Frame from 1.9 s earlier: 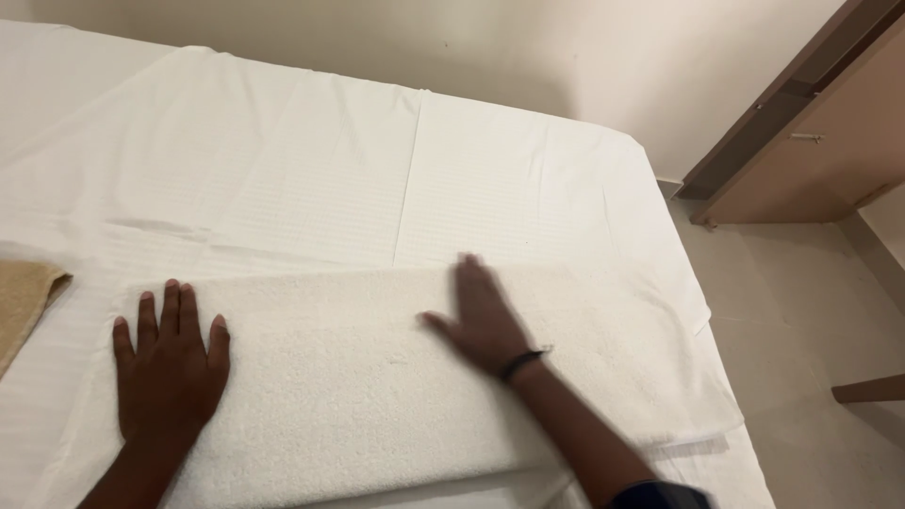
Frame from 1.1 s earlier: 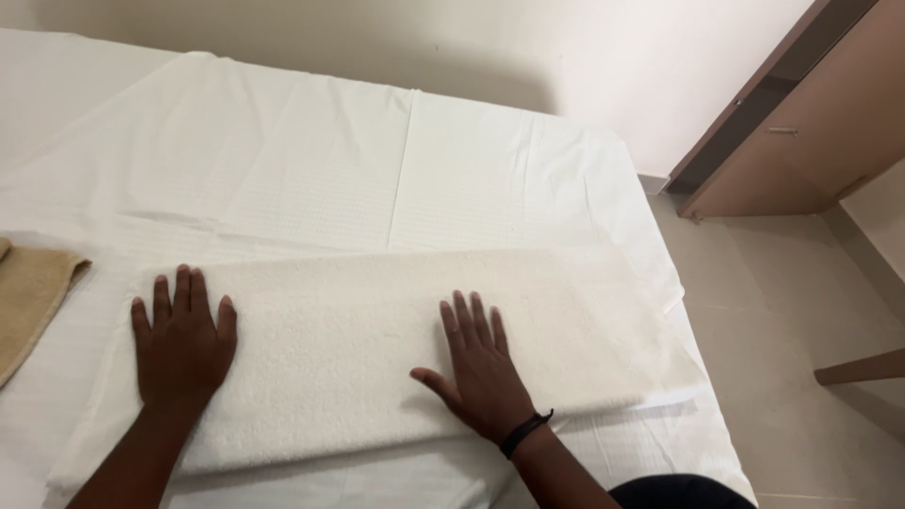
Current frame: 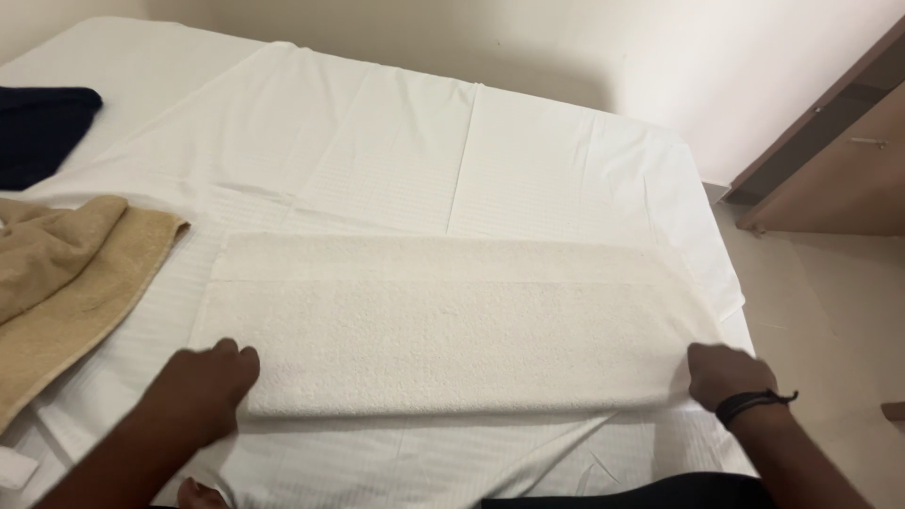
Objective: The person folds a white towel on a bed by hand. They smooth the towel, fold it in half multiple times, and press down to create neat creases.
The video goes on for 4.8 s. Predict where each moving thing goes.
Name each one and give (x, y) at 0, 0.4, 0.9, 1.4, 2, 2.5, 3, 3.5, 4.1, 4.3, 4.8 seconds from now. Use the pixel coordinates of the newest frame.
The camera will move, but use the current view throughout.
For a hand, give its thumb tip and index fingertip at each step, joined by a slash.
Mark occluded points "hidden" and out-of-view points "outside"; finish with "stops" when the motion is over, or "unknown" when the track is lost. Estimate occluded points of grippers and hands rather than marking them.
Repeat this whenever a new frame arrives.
white towel: (460, 328) (467, 333) (445, 278) (451, 286) (448, 309) (444, 310) (446, 309) (446, 308) (446, 310) (443, 313) (443, 317)
left hand: (225, 417)/(233, 382) (200, 331)/(194, 314) (285, 248)/(250, 223) (238, 332)/(196, 343) (214, 368)/(163, 388) (198, 347)/(160, 345) (218, 348)/(166, 344) (225, 352)/(157, 370) (221, 374)/(180, 384) (224, 360)/(173, 374) (237, 363)/(180, 376)
right hand: (705, 384)/(704, 365) (758, 319)/(758, 320) (632, 254)/(685, 213) (700, 353)/(727, 363) (720, 403)/(736, 395) (705, 363)/(724, 352) (685, 352)/(720, 374) (681, 342)/(712, 376) (694, 356)/(738, 385) (687, 354)/(731, 375) (675, 363)/(728, 365)

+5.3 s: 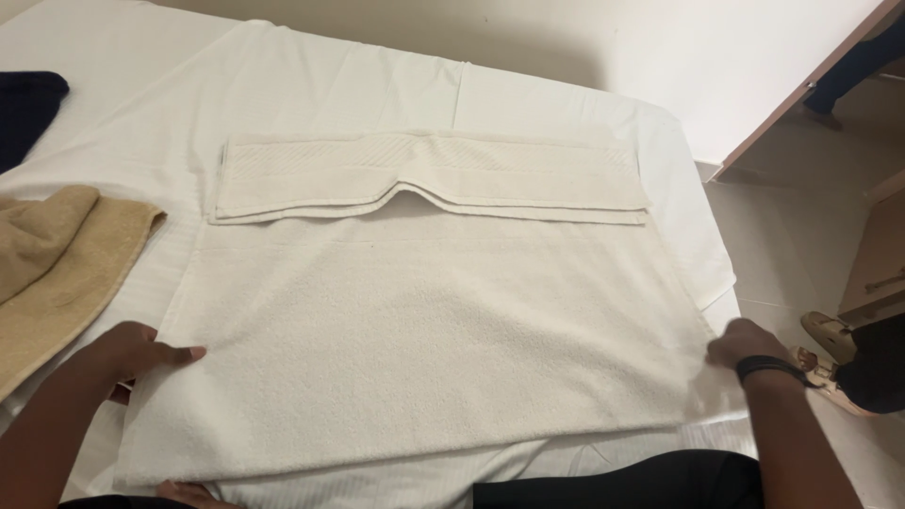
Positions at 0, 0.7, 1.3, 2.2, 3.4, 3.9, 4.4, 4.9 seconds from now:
left hand: (206, 350)/(167, 354) (345, 311)/(293, 275) (439, 336)/(427, 282) (332, 263)/(294, 229) (402, 298)/(362, 258) (413, 307)/(377, 268) stops
right hand: (703, 348)/(726, 342) (528, 306)/(592, 293) (399, 356)/(417, 294) (604, 274)/(647, 253) (439, 323)/(456, 300) (421, 359)/(430, 297) stops

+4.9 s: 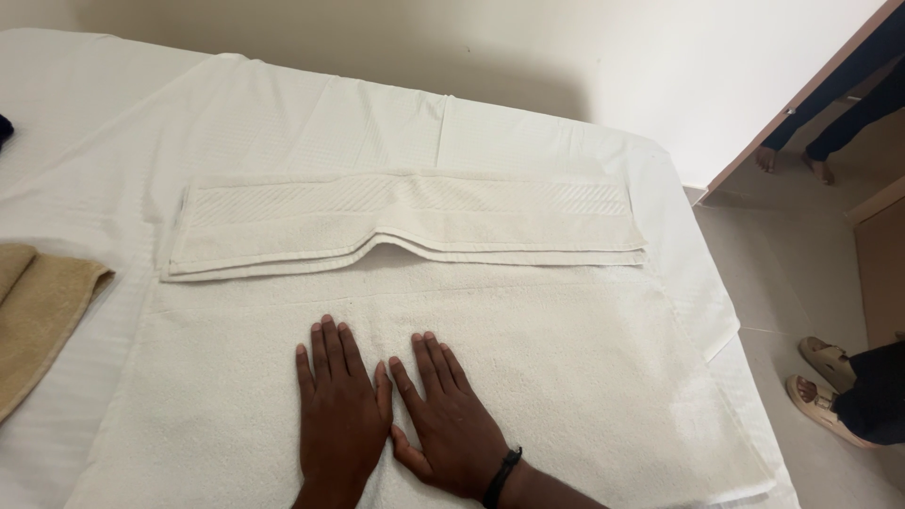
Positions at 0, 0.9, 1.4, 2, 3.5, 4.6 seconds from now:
white towel: (413, 345) (413, 345) (413, 345) (413, 345) (395, 336) (415, 384)
left hand: (384, 366)/(337, 327) (384, 363)/(339, 326) (387, 364)/(352, 319) (348, 267)/(307, 230) (70, 363)/(49, 377) (75, 472)/(49, 480)
right hand: (391, 430)/(396, 356) (396, 407)/(393, 344) (629, 299)/(670, 279) (379, 326)/(397, 277) (695, 377)/(699, 362) (711, 395)/(711, 400)

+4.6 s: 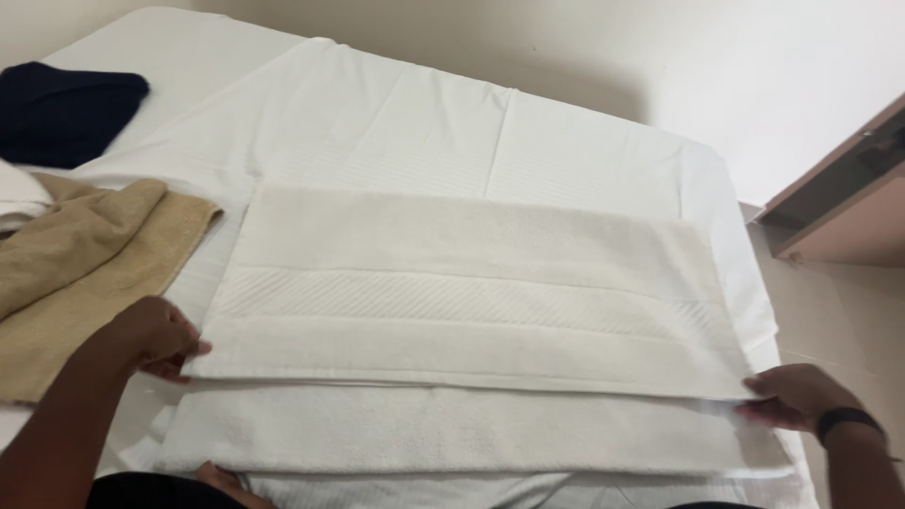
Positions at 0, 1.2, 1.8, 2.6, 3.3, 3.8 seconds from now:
white towel: (474, 328) (466, 333) (467, 346) (465, 315) stops
left hand: (209, 347)/(192, 350) (224, 346)/(208, 352) (219, 407)/(181, 422) (441, 296)/(435, 240) (323, 227)/(286, 195) (484, 256)/(472, 211)
right hand: (750, 379)/(750, 386) (723, 362)/(734, 382) (761, 422)/(783, 431) (477, 304)/(491, 263) (655, 262)/(694, 248) (573, 257)/(603, 220)

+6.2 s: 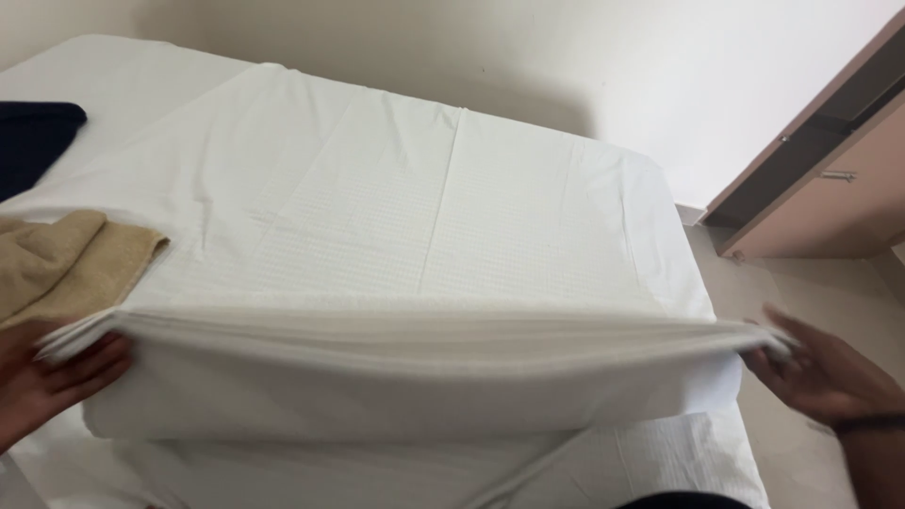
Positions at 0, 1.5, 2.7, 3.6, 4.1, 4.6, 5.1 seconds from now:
white towel: (421, 368) (436, 344) (419, 359) (412, 366) (464, 359) (377, 323) (367, 333)
left hand: (56, 272)/(77, 332) (236, 280)/(218, 285) (315, 317)/(252, 283) (372, 400)/(362, 325) (428, 408)/(408, 336) (344, 298)/(369, 302) (269, 253)/(342, 290)
right hand: (766, 314)/(742, 333) (656, 288)/(661, 285) (476, 336)/(502, 289) (658, 349)/(696, 366) (707, 331)/(755, 319) (466, 337)/(481, 245) (440, 386)/(457, 288)

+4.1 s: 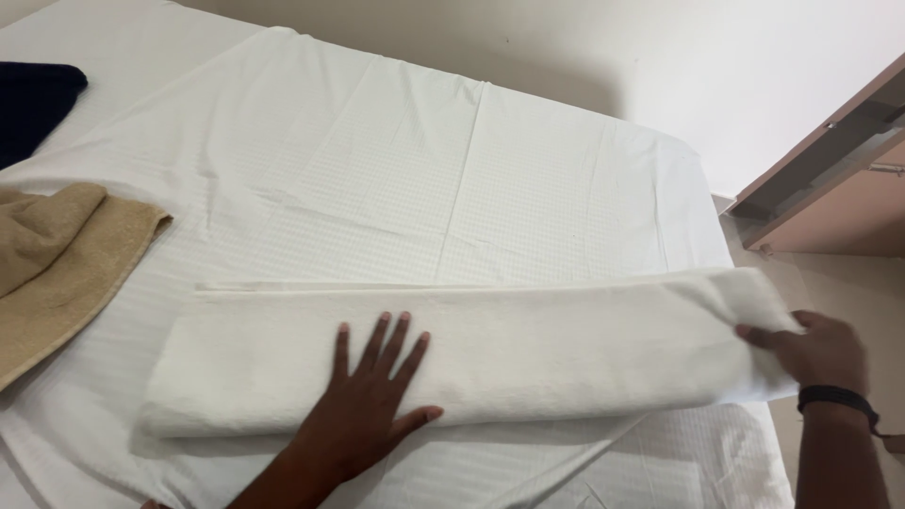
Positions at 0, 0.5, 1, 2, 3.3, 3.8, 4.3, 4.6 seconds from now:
white towel: (474, 353) (389, 327) (377, 332) (440, 361) (455, 390) (437, 337) (421, 292) (426, 289)
left hand: (439, 412)/(420, 335) (353, 297)/(379, 298) (274, 247)/(351, 286) (246, 326)/(244, 298) (133, 441)/(171, 412) unknown
right hand: (733, 337)/(785, 326) (497, 369)/(512, 255) (453, 391)/(474, 288) (655, 314)/(630, 282) (809, 431)/(799, 400) unknown

